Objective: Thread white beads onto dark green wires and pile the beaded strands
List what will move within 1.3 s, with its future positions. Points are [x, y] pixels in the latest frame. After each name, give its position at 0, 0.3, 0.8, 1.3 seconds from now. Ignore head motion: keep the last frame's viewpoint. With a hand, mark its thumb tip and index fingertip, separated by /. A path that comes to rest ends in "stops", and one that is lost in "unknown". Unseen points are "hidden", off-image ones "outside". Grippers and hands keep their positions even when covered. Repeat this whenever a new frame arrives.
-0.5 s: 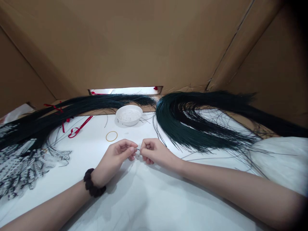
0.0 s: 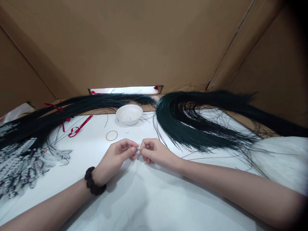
left hand: [138, 147]/[139, 149] [138, 148]/[139, 149] [137, 151]/[139, 150] [133, 154]/[138, 154]
right hand: [143, 153]/[143, 155] [142, 153]/[143, 154] [138, 151]/[141, 155] [136, 154]/[138, 157]

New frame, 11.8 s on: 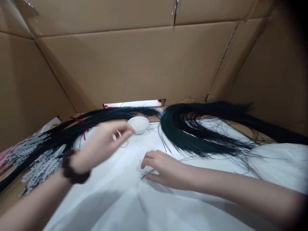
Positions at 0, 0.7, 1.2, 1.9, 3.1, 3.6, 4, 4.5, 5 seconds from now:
dark green wire with white beads: [146, 175] [142, 162] [143, 150] stops
left hand: [135, 138]/[136, 139] [140, 146]/[141, 152] [143, 147]/[144, 148] [142, 145]/[144, 145] [143, 145]/[143, 145] [143, 146]/[144, 146] [142, 144]/[144, 146] [143, 145]/[144, 147] [143, 145]/[144, 148]
right hand: [148, 176]/[144, 171] [145, 161]/[145, 164] [143, 151]/[144, 152] [145, 151]/[144, 152] stops

